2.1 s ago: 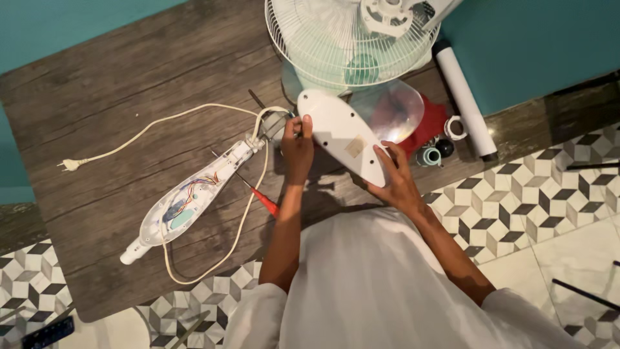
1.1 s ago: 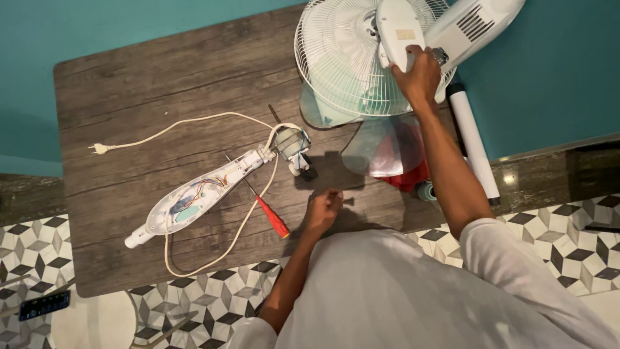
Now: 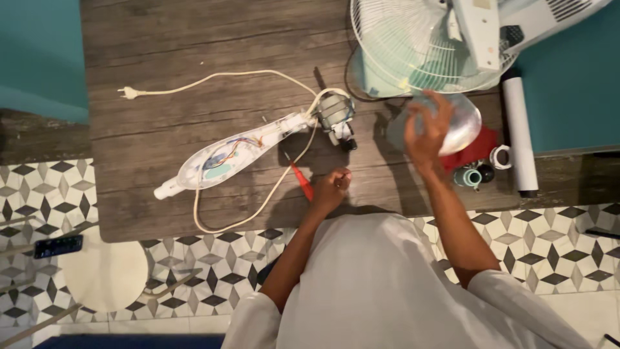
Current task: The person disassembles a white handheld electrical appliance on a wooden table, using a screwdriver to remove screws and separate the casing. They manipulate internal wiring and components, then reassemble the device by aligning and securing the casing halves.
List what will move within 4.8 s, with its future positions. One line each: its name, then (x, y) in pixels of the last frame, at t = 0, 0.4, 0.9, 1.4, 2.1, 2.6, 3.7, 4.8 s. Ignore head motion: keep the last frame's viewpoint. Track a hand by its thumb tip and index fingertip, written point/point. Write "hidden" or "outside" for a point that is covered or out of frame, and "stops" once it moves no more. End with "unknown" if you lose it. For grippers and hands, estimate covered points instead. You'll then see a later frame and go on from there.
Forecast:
red screwdriver: (300, 178) (300, 178) (300, 171) (306, 185) (252, 139) (211, 156) (186, 168) (155, 163)
long white fan column housing: (230, 155) (230, 155) (222, 155) (216, 155) (211, 154) (206, 157) (208, 158) (197, 154)
left hand: (349, 177)/(347, 174) (303, 181)/(300, 179) (224, 179)/(218, 175) (211, 179)/(210, 176) (226, 185)/(220, 190) (229, 186)/(212, 169) (233, 188)/(185, 172) (220, 169)/(207, 150)
right hand: (413, 113)/(411, 107) (329, 171)/(326, 164) (308, 189)/(314, 169) (329, 207)/(330, 186) (295, 142)/(310, 136) (242, 161)/(245, 152) (219, 176)/(221, 167) (204, 165)/(173, 156)

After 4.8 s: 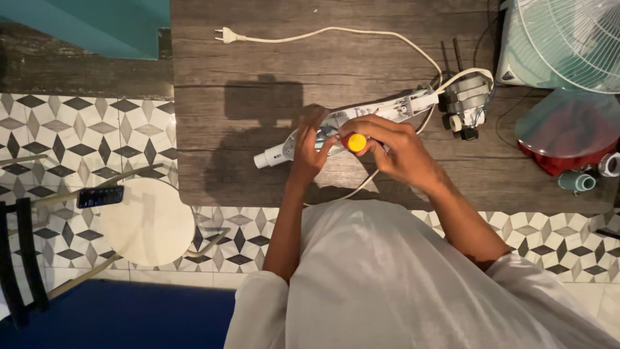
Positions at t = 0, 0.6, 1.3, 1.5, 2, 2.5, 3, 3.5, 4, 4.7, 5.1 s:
red screwdriver: (354, 142) (344, 132) (349, 125) (353, 129) (362, 139) (368, 133) (350, 128) (356, 135) (356, 130) (354, 148) (346, 157)
long white fan column housing: (346, 124) (336, 120) (340, 132) (340, 129) (341, 123) (335, 123) (336, 125) (338, 122) (336, 132) (346, 123) (343, 127)
left hand: (336, 138)/(326, 112) (336, 133)/(333, 122) (346, 127)/(337, 116) (337, 128)/(340, 116) (342, 135)/(336, 132) (339, 136)/(340, 128) (335, 133)/(336, 125) (326, 144)/(328, 134) (324, 132)/(325, 130) (331, 129)/(332, 129) (336, 135)/(333, 130)
right hand: (376, 146)/(348, 130) (338, 157)/(341, 118) (363, 132)/(351, 117) (370, 138)/(345, 126) (340, 141)/(362, 130) (350, 150)/(345, 126) (360, 142)/(351, 119) (352, 149)/(378, 126) (350, 153)/(370, 119) (359, 154)/(364, 135) (363, 168)/(351, 155)

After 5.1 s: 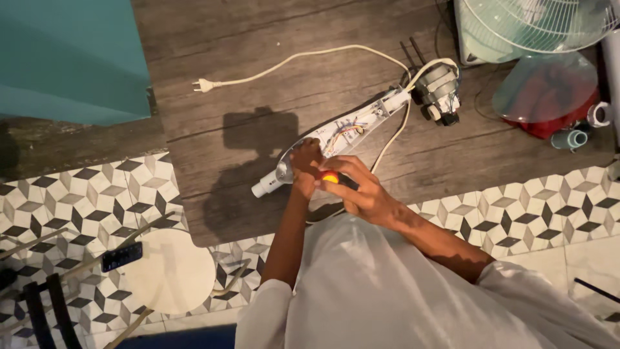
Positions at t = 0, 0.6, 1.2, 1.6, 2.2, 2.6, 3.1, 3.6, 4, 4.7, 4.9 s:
red screwdriver: (328, 176) (358, 167) (449, 134) (428, 146) (462, 137) stops
long white fan column housing: (333, 138) (330, 139) (322, 139) (306, 141) (306, 141) (306, 141) (306, 141) (306, 141) (306, 141) (342, 135) (338, 136)
left hand: (322, 152)/(318, 148) (313, 145)/(313, 144) (307, 143)/(305, 142) (347, 123)/(342, 120) (497, 153)/(499, 147) (556, 154)/(561, 145) (542, 156)/(544, 147) (533, 154)/(533, 147) (510, 148)/(506, 142) (321, 171)/(312, 164) (321, 172)/(306, 160)
right hand: (339, 189)/(320, 182) (378, 180)/(371, 182) (480, 132)/(503, 119) (456, 148)/(468, 144) (490, 151)/(488, 145) (549, 151)/(543, 150) (613, 129)/(614, 124) (616, 130)/(615, 127) (553, 133)/(551, 128) (396, 159)/(391, 152) (354, 152)/(349, 143)

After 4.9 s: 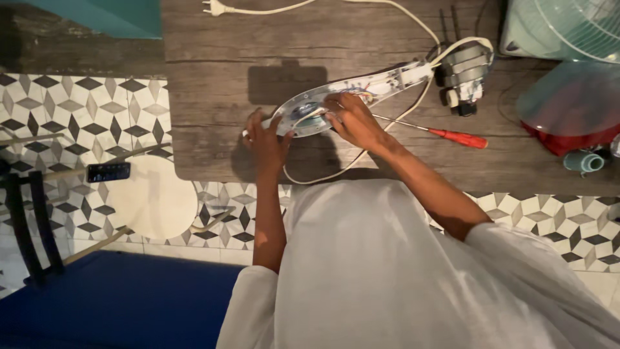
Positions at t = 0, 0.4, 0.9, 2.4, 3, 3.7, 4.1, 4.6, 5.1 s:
long white fan column housing: (327, 105) (342, 105) (344, 106) (343, 92) (342, 97) (340, 94) (342, 93) (342, 86) (341, 86)
cream power cord with plug: (424, 26) (424, 26) (424, 26) (420, 107) (427, 98) (422, 97) stops
push-button switch module with wires: (308, 110) (308, 110) (308, 110) (308, 110) (308, 110) (315, 97) (317, 98) (315, 90) (312, 91)
left hand: (292, 133)/(279, 116) (296, 136)/(281, 119) (295, 138)/(282, 125) (312, 125)/(304, 106) (303, 112)/(301, 102) (301, 105)/(299, 94) (303, 97)/(301, 96) (301, 97)/(301, 90) (310, 103)/(298, 94)
right hand: (328, 117)/(325, 106) (305, 123)/(307, 107) (319, 120)/(307, 102) (417, 108)/(403, 100) (399, 117)/(403, 114) (375, 144)/(365, 139) (373, 133)/(367, 124) (371, 125)/(359, 113) (373, 126)/(361, 116)

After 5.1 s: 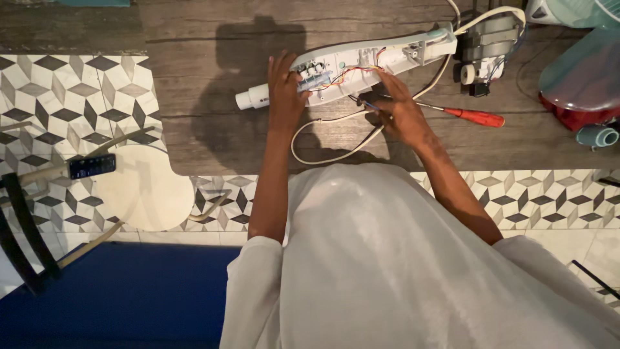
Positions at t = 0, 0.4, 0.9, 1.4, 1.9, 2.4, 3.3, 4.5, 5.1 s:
push-button switch module with wires: (314, 77) (314, 90) (344, 117) (335, 116) stops
left hand: (312, 91)/(300, 82) (313, 102)/(301, 95) (342, 143)/(338, 129) (301, 75)/(297, 59) (302, 65)/(294, 62) (301, 61)/(292, 54) (312, 61)/(308, 48) (316, 66)/(310, 48) (314, 60)/(306, 46)
right hand: (383, 117)/(370, 107) (378, 114)/(372, 104) (402, 105)/(406, 105) (388, 101)/(405, 77) (366, 56)/(365, 35) (366, 53)/(364, 33) (355, 69)/(354, 35) (352, 68)/(350, 40) (351, 67)/(348, 40)

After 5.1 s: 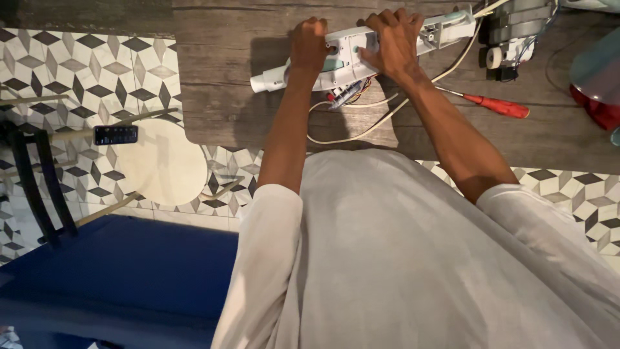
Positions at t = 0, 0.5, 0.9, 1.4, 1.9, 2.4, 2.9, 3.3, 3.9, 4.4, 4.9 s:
long white fan column housing: (355, 54) (352, 53) (354, 54) (352, 56) (350, 56) (350, 61) (355, 64) (356, 63) (360, 72) (362, 78) (361, 83)
left hand: (331, 47)/(323, 31) (331, 46)/(325, 24) (321, 35)/(325, 28) (321, 38)/(324, 31) (321, 38)/(322, 28) (319, 51)/(321, 46) (326, 65)/(323, 44) (336, 36)/(339, 32) (320, 54)/(318, 62) (323, 69)/(317, 85) (316, 84)/(327, 75)
right hand: (365, 53)/(364, 24) (355, 49)/(355, 20) (355, 49)/(355, 19) (355, 50)/(355, 24) (354, 50)/(355, 25) (353, 59)/(354, 33) (374, 70)/(361, 29) (378, 71)/(366, 32) (379, 71)/(375, 41) (393, 69)/(378, 51) (402, 67)/(380, 51)

